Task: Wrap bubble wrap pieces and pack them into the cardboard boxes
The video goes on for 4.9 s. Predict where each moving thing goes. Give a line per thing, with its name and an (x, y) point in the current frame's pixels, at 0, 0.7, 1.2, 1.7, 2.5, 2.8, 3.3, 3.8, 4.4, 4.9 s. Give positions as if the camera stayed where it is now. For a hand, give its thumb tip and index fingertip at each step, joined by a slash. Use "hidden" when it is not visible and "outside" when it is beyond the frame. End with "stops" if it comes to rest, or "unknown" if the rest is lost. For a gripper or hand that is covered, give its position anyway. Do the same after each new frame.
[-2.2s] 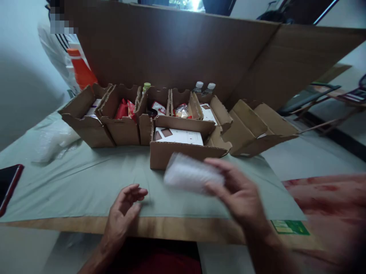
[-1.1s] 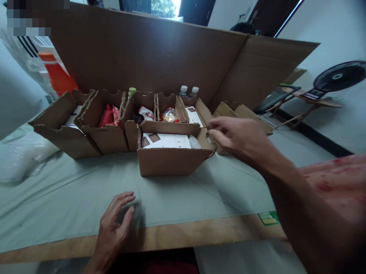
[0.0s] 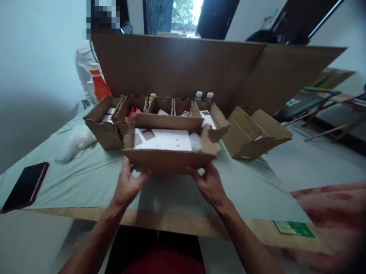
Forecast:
bubble wrap piece: (196, 142) (198, 182) (273, 202) (265, 196) hidden hidden hidden hidden hidden hidden
cardboard box with white package: (170, 145) (164, 176) (258, 181) (258, 174) (235, 139) (238, 136) (231, 131) stops
cardboard box with white package: (210, 119) (210, 119) (210, 119) (210, 119) (210, 119) (210, 119) (211, 126) (245, 177) (195, 156) (174, 147)
left hand: (147, 170)/(137, 155) (147, 192)/(139, 184) (231, 184)/(216, 160) (237, 193)/(228, 170) (228, 191)/(220, 172) (228, 192)/(222, 174) (227, 190)/(221, 172) (192, 190)/(183, 168) (168, 170)/(158, 155) (154, 167)/(147, 155)
right hand: (186, 166)/(188, 158) (199, 196)/(191, 178) (262, 212)/(260, 207) (252, 206)/(256, 205) (241, 159)/(244, 162) (237, 155)/(235, 153) (217, 138)/(216, 127) (285, 212)/(274, 200) (213, 185)/(216, 176) (185, 163)/(194, 152)

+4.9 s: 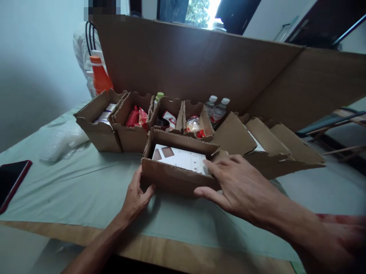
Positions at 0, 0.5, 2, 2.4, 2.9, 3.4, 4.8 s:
cardboard box with white package: (182, 165) (181, 165) (177, 159) stops
bubble wrap piece: (56, 146) (56, 146) (75, 188) (143, 216) (159, 214) (166, 259) (154, 217)
left hand: (153, 182)/(147, 165) (146, 181)/(136, 161) (58, 200)/(69, 191) (114, 211)/(118, 198) (150, 233)/(149, 197) (134, 248)/(136, 242) (122, 272)/(133, 221)
right hand: (196, 192)/(205, 173) (229, 192)/(229, 172) (160, 223)/(162, 201) (161, 211)/(158, 210) (176, 205)/(177, 209) (211, 238)/(210, 228) (184, 244)/(176, 239)

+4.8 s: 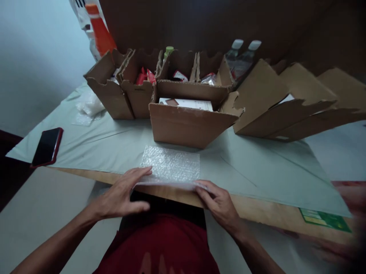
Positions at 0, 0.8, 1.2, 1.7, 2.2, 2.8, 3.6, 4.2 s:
bubble wrap piece: (170, 168) (171, 163) (159, 177) (145, 164) (142, 159) (146, 158) (140, 162) (161, 180)
left hand: (147, 200)/(152, 168) (148, 156)/(144, 148) (136, 151)/(138, 149) (131, 196)/(141, 178) (134, 179)/(138, 170) (137, 168)/(138, 159) (131, 169)/(129, 158) (158, 185)/(159, 172)
right hand: (198, 188)/(191, 185) (193, 158)/(196, 153) (180, 183)/(179, 166) (156, 176)/(154, 173) (158, 186)/(157, 163) (153, 180)/(147, 170) (153, 168)/(147, 161) (171, 188)/(169, 168)

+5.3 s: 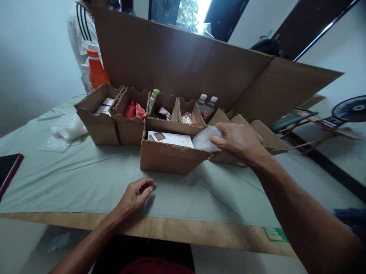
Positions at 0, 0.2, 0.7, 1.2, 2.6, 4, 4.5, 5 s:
cardboard box with white package: (176, 148) (176, 148) (176, 148) (176, 148) (144, 165) (211, 163) (219, 153) (213, 135)
bubble wrap piece: (206, 139) (202, 139) (194, 138) (195, 140) (179, 170) (224, 148) (221, 134) (214, 120)
left hand: (153, 187)/(156, 184) (151, 189)/(156, 186) (152, 190)/(156, 187) (153, 189)/(156, 187) (123, 193)/(112, 171) (209, 238)/(210, 203) (226, 221)/(226, 188) (216, 181)/(216, 165)
right hand: (215, 135)/(214, 135) (211, 134)/(211, 134) (196, 139)/(197, 138) (199, 144)/(197, 141) (179, 198)/(179, 180) (233, 161)/(226, 150) (243, 162)/(228, 155) (239, 163)/(226, 159)

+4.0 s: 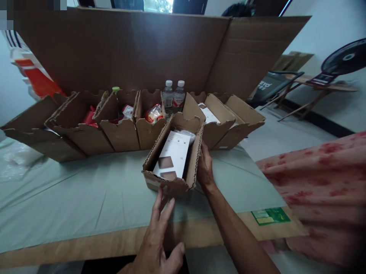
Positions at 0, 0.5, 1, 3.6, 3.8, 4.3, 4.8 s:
cardboard box with white package: (174, 155) (188, 141) (182, 123) (174, 112) stops
bubble wrap piece: (186, 135) (183, 120) (178, 106) hidden hidden hidden hidden
long bubble wrap strip: (17, 155) (17, 155) (17, 155) (17, 155) (17, 155) outside (74, 196)
left hand: (179, 240)/(173, 201) (199, 216)/(197, 179) (191, 172)/(190, 154) (81, 186)/(74, 168) (32, 162)/(16, 150) outside (40, 200)/(51, 200)
right hand: (197, 147)/(194, 136) (210, 146)/(198, 141) (208, 148)/(198, 146) (160, 197)/(159, 190) (137, 200)/(137, 192) (138, 196)/(137, 190) (106, 214)/(115, 177)

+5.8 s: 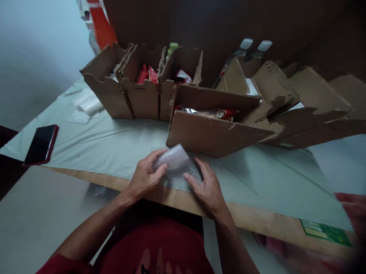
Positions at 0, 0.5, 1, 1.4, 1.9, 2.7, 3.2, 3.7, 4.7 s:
cardboard box with snack bag: (217, 123) (217, 123) (217, 123) (217, 123) (214, 125) (206, 117) stops
long bubble wrap strip: (176, 165) (177, 167) (194, 187) (180, 173) (187, 173) (180, 169) (180, 171) (178, 172) (129, 172)
left hand: (166, 164)/(169, 153) (141, 163)/(140, 145) (146, 165)/(151, 166) (140, 159)/(142, 149) (170, 144)/(169, 124) (159, 169)/(169, 160) (155, 168)/(159, 165) (138, 157)/(141, 148) (117, 192)/(117, 177)
right hand: (184, 172)/(190, 156) (189, 178)/(186, 171) unknown

